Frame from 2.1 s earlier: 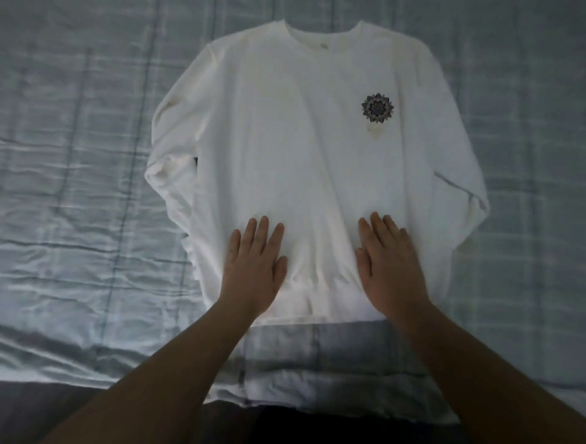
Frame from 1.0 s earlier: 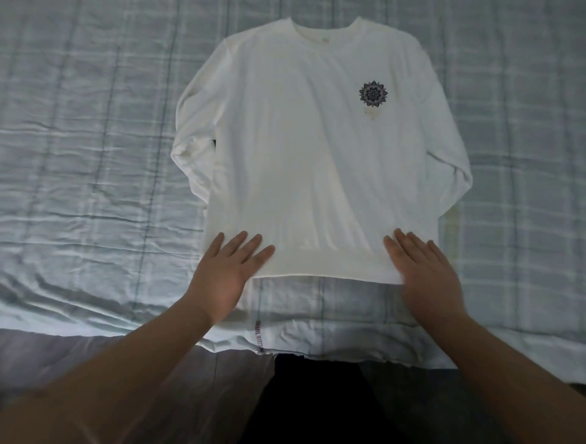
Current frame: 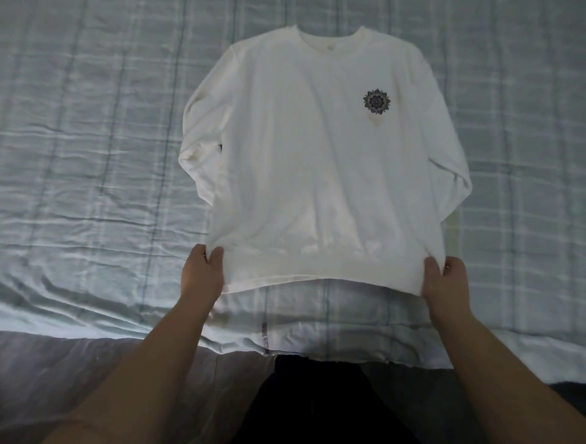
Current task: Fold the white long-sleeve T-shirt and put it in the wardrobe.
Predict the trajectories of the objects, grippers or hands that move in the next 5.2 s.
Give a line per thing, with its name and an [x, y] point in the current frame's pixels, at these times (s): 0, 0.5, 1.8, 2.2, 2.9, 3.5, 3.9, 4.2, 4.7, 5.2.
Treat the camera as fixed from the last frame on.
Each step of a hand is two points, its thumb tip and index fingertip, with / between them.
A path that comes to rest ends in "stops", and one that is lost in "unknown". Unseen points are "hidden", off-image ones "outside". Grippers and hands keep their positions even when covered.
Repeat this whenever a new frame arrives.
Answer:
white long-sleeve shirt with mandala print: [325, 163] [327, 163] [372, 147] [389, 142] [408, 140] [423, 124] [435, 114] [420, 127] [443, 136] [416, 124]
left hand: [217, 247]/[215, 258] [243, 259]/[224, 232] [502, 180]/[506, 178] [550, 178]/[579, 172] [572, 216]/outside [561, 156]/[557, 150] [576, 142]/[570, 140] [574, 181]/[583, 155] [585, 193]/outside outside
right hand: [428, 259]/[432, 263] [425, 270]/[433, 271] [542, 170]/[539, 164] [561, 212]/[545, 204] outside outside outside outside outside outside

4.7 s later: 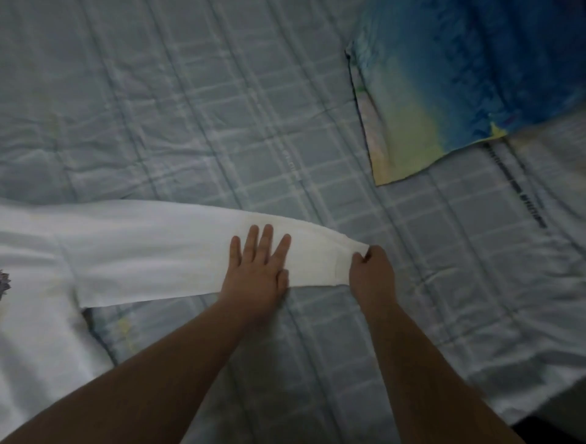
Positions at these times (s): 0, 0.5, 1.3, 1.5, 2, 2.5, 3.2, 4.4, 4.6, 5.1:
white long-sleeve shirt with mandala print: [55, 311] outside outside outside outside outside outside outside outside outside
left hand: [284, 269]/[284, 234] [151, 253]/[200, 255] outside outside outside outside outside outside outside outside
right hand: [359, 254]/[361, 255] [203, 278]/[191, 274] outside outside outside outside outside outside outside outside

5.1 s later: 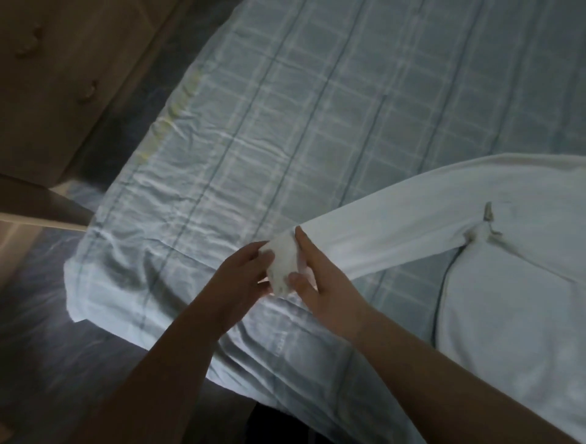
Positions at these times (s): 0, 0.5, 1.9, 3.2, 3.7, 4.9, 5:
white long-sleeve shirt with mandala print: [517, 279] outside outside outside outside outside outside
left hand: [274, 250]/[282, 248] [365, 255]/[360, 227] [582, 237]/[573, 208] [453, 390]/[431, 356] [461, 420]/[450, 402] outside [584, 265]/outside
right hand: [290, 272]/[300, 232] [458, 242]/[443, 245] outside outside outside outside outside

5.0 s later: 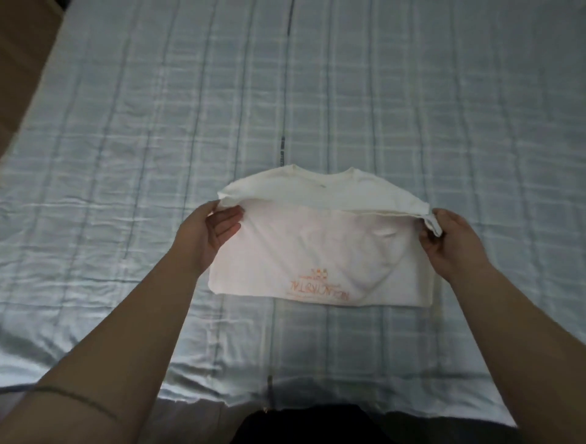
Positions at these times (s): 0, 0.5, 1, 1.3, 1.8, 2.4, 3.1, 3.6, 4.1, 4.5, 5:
white long-sleeve shirt with mandala print: [322, 243] [326, 219] [324, 223] [324, 223] [324, 223] [328, 219] [320, 218] [276, 215] [269, 222] stops
left hand: [219, 205]/[228, 207] [252, 171]/[244, 165] [279, 189]/[274, 171] [278, 209]/[274, 188] [273, 247]/[267, 222] [426, 201]/[413, 195] [404, 194]/[412, 186] [250, 182]/[267, 162] [214, 198]/[227, 176] [231, 230]/[237, 207] [244, 255]/[243, 229]
right hand: [433, 215]/[436, 212] [402, 173]/[399, 173] [371, 189]/[376, 173] [374, 210]/[380, 189] [377, 255]/[384, 234] [412, 261]/[425, 258] [398, 261]/[408, 253] [248, 256]/[249, 231] [214, 277]/[213, 259] [269, 241]/[273, 221] [278, 247]/[287, 226]

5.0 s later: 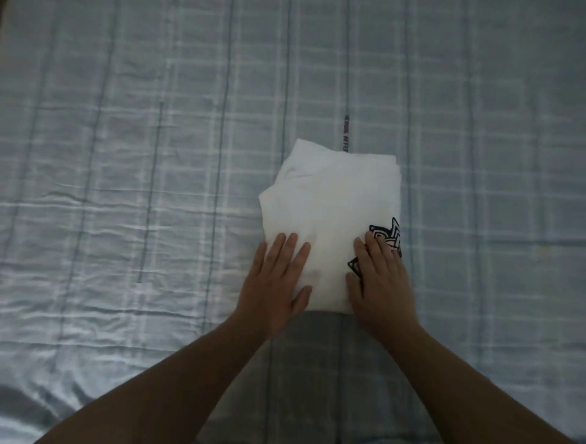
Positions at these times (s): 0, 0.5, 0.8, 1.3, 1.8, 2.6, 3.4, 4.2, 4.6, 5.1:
white long-sleeve shirt with mandala print: [331, 229] [331, 229] [331, 229] [331, 229] [332, 224] [338, 185] [339, 178] [339, 181] [339, 187] [404, 261]
left hand: [305, 282]/[302, 244] [315, 213]/[308, 183] [315, 221]/[312, 189] [285, 319]/[303, 258] [285, 277]/[291, 242] [291, 154]/[278, 164] [337, 180]/[333, 152] [284, 160]/[248, 179] [296, 165]/[281, 187] [278, 246]/[292, 234]
right hand: [353, 272]/[361, 242] [365, 205]/[373, 176] [370, 212]/[373, 181] [403, 303]/[368, 262] [389, 289]/[375, 247] [408, 164]/[394, 185] [361, 173]/[363, 148] [392, 167]/[410, 178] [386, 168]/[388, 188] [526, 213]/[472, 206]

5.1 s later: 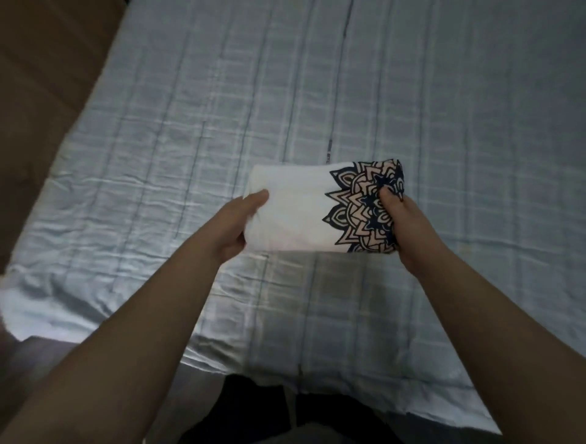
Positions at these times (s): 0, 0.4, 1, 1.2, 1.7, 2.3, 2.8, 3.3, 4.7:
white long-sleeve shirt with mandala print: [325, 208] [197, 290] hidden hidden hidden hidden hidden outside hidden
left hand: [267, 195]/[277, 197] [26, 286]/[92, 227] unknown
right hand: [380, 189]/[372, 191] [354, 190]/[315, 180] unknown

